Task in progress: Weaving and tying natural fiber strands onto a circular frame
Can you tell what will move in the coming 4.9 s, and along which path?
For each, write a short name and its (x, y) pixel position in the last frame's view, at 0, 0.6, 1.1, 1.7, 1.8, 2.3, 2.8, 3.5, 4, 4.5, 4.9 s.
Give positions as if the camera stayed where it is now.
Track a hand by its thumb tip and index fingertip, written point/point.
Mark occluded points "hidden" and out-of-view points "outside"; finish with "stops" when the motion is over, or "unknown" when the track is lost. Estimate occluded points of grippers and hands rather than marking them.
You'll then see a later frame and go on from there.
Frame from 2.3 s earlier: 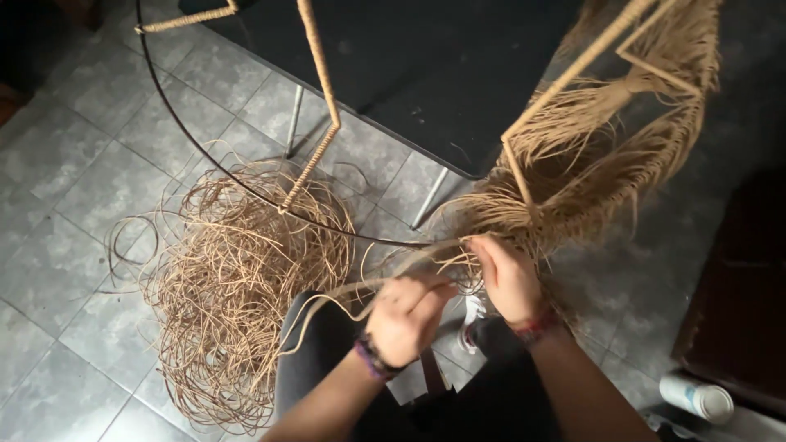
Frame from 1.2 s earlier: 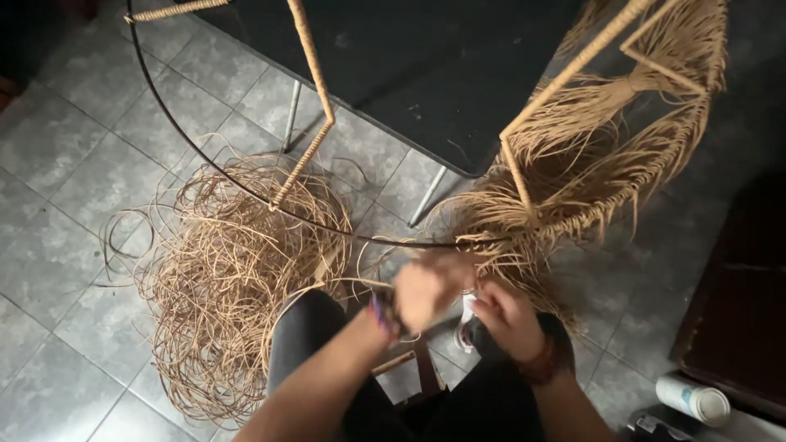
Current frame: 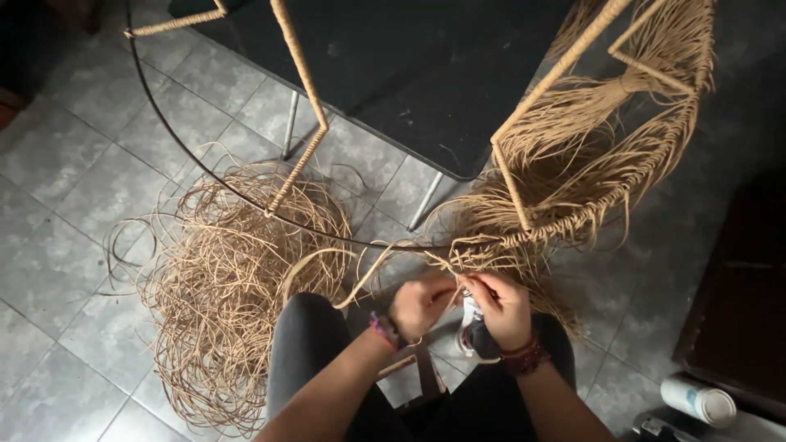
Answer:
tan fiber strand: (424, 254) (424, 264) (423, 258) (435, 276) (434, 295) (430, 306) (422, 279) (406, 268) (434, 282) (458, 276) (497, 270)
left hand: (460, 297)/(462, 294) (465, 321)/(471, 331) (468, 335)/(470, 339) (473, 337)/(468, 336) (452, 345)/(458, 337) (459, 317)/(436, 300) (437, 231)/(433, 233) (414, 222)/(415, 229) (430, 309)/(430, 305) (447, 251)/(446, 250) (506, 253)/(496, 235)
right hand: (461, 278)/(461, 276) (458, 282)/(452, 283) (459, 281)/(449, 274) (458, 281)/(451, 274) (456, 278)/(451, 274) (461, 284)/(454, 279) (458, 281)/(451, 276) (453, 302)/(443, 310) (436, 297)/(422, 295) (459, 301)/(454, 308) (507, 282)/(507, 280)

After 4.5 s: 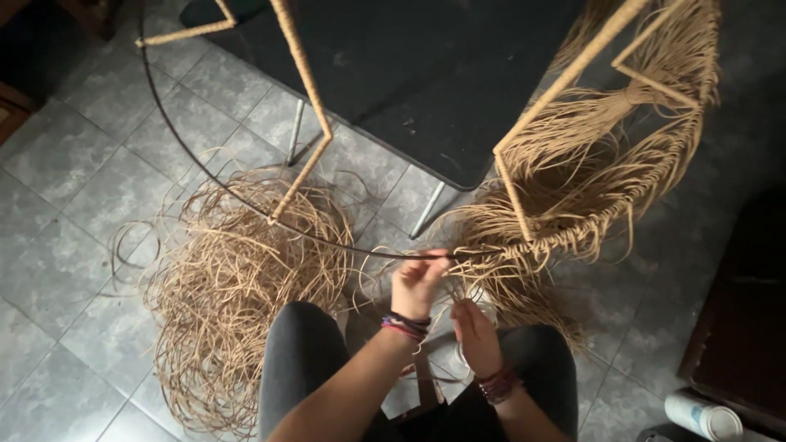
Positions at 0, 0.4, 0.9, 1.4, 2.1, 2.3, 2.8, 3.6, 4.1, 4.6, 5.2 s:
tan fiber strand: (459, 285) (498, 279) hidden hidden hidden hidden hidden hidden hidden hidden hidden
tan fiber strand: hidden hidden hidden hidden (218, 273) (224, 281) (248, 301) (238, 303) (270, 301) (333, 331) (379, 327)
left hand: (448, 260)/(448, 259) (508, 263)/(497, 244) (381, 316)/(383, 296) (262, 285)/(263, 280) (247, 284)/(241, 279) (234, 307)/(230, 305) (183, 279)/(196, 270) (286, 332)/(295, 301) (301, 321)/(322, 322) (287, 302)/(294, 300) (413, 374)/(412, 333)
right hand: (460, 309)/(455, 317) (509, 292)/(509, 290) (377, 331)/(369, 315) (259, 291)/(243, 278) (251, 277)/(247, 267) (243, 268)/(240, 262) (284, 314)/(277, 310) (266, 303)/(270, 320) (346, 331)/(325, 317) (368, 336)/(377, 358) (421, 330)/(411, 357)

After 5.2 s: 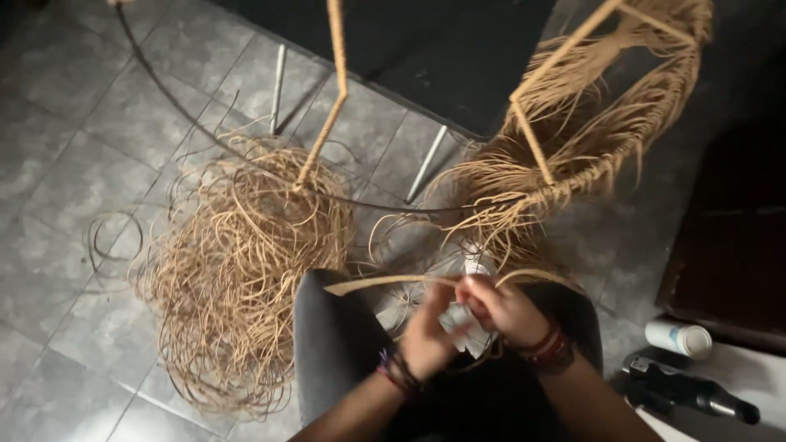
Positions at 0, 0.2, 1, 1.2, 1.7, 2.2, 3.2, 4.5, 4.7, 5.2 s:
tan fiber strand: (424, 280) (446, 273) (521, 278) (554, 305) (537, 347) (529, 301) (505, 274) (532, 281) (535, 294) (511, 254)
left hand: (467, 320)/(458, 282) (426, 254)/(438, 259) (513, 260)/(529, 274) (533, 288)/(536, 310) (519, 301)/(520, 328) (521, 330)/(514, 295) (513, 248)/(545, 248) (489, 251)/(487, 252) (535, 314)/(509, 305) (436, 256)/(415, 242)
right hand: (468, 278)/(460, 305) (477, 300)/(472, 321) (496, 323)/(493, 349) (492, 343)/(485, 357) (547, 273)/(535, 273) (532, 271)/(532, 300) (512, 306)/(518, 324) (565, 293)/(556, 285) (557, 308)/(551, 301) (628, 293)/(620, 281)

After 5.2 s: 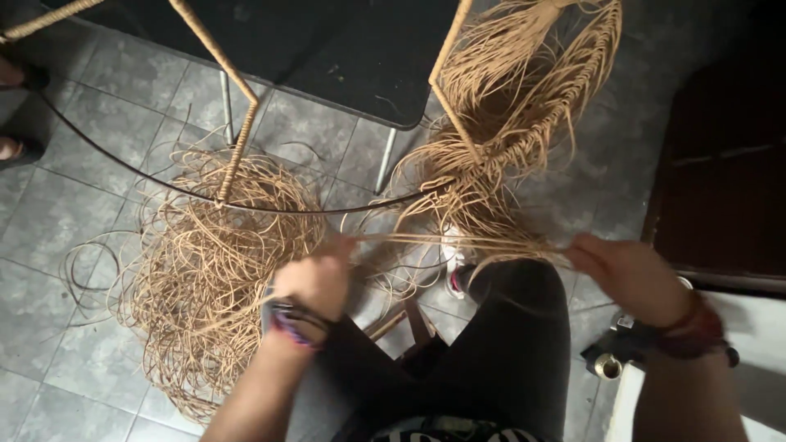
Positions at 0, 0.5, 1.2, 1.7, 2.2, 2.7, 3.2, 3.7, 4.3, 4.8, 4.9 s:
tan fiber strand: (448, 241) (455, 273) (431, 265) (450, 278) (423, 247) (438, 234) (386, 204) (408, 228) (433, 206) (423, 214) (423, 214)
left hand: (369, 254)/(349, 242) (422, 281)/(406, 259) (380, 276)/(373, 264) (434, 284)/(429, 248) (375, 244)/(374, 238) (387, 245)/(362, 203) (425, 258)/(410, 199) (440, 249)/(432, 249) (443, 193)/(433, 192) (438, 245)/(434, 231) (434, 241)/(429, 234)
right hand: (569, 263)/(564, 252) (512, 280)/(502, 274) (510, 274)/(513, 269) (482, 286)/(476, 274) (493, 264)/(479, 259) (466, 238)/(460, 231) (424, 178)/(427, 174) (444, 230)/(433, 221) (455, 217)/(456, 202) (444, 228)/(437, 229) (443, 232)/(436, 233)

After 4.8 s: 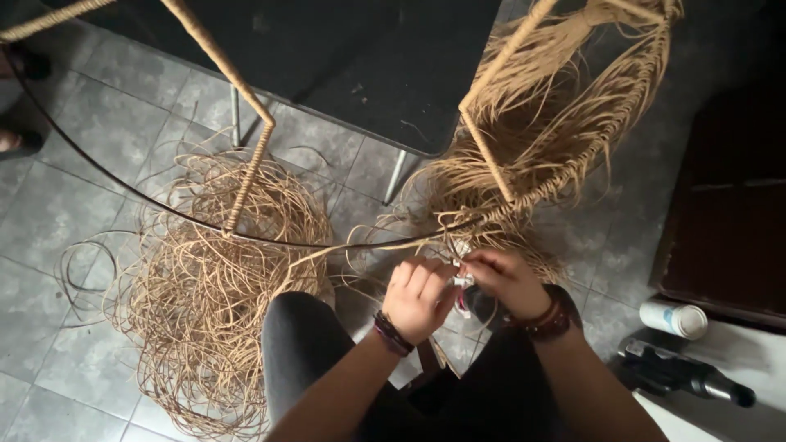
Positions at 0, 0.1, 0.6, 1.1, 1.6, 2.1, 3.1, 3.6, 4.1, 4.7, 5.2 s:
tan fiber strand: (445, 249) (444, 249) (427, 264) (422, 254) (432, 256) (433, 261) (437, 283) (445, 257) (420, 282) (426, 268) (415, 259)
left hand: (461, 287)/(457, 271) (456, 281)/(451, 273) (419, 309)/(430, 322) (465, 352)/(466, 345) (456, 298)/(462, 294) (439, 325)/(446, 328) (450, 330)/(442, 316) (459, 285)/(434, 250) (438, 225)/(427, 226) (417, 199)/(415, 207) (412, 206)/(409, 212)
right hand: (466, 264)/(457, 263) (463, 267)/(456, 268) (445, 270)/(443, 268) (449, 265)/(448, 264) (449, 265)/(448, 263) (451, 267)/(448, 264) (454, 261)/(452, 261) (458, 266)/(451, 263) (456, 261)/(451, 256) (454, 279)/(452, 281) (455, 278)/(444, 277)

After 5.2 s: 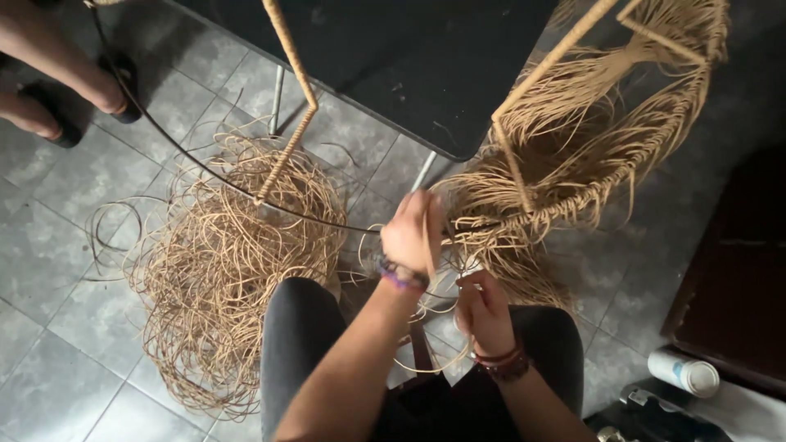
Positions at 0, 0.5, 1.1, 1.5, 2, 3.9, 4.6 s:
tan fiber strand: (432, 258) (453, 259) (508, 278) (544, 260) (495, 249) hidden hidden
tan fiber strand: hidden hidden hidden hidden hidden (317, 283) (391, 293)
left hand: (438, 204)/(434, 211) (439, 286)/(443, 279) (503, 243)/(494, 218) (489, 250)/(487, 215) (488, 273)/(461, 234) (359, 279)/(363, 283) (335, 241)/(340, 239)
right hand: (468, 283)/(458, 281) (465, 282)/(461, 279) (544, 265)/(542, 256) (614, 257)/(623, 243) (506, 296)/(521, 281) (440, 329)/(432, 326) (429, 320)/(434, 330)

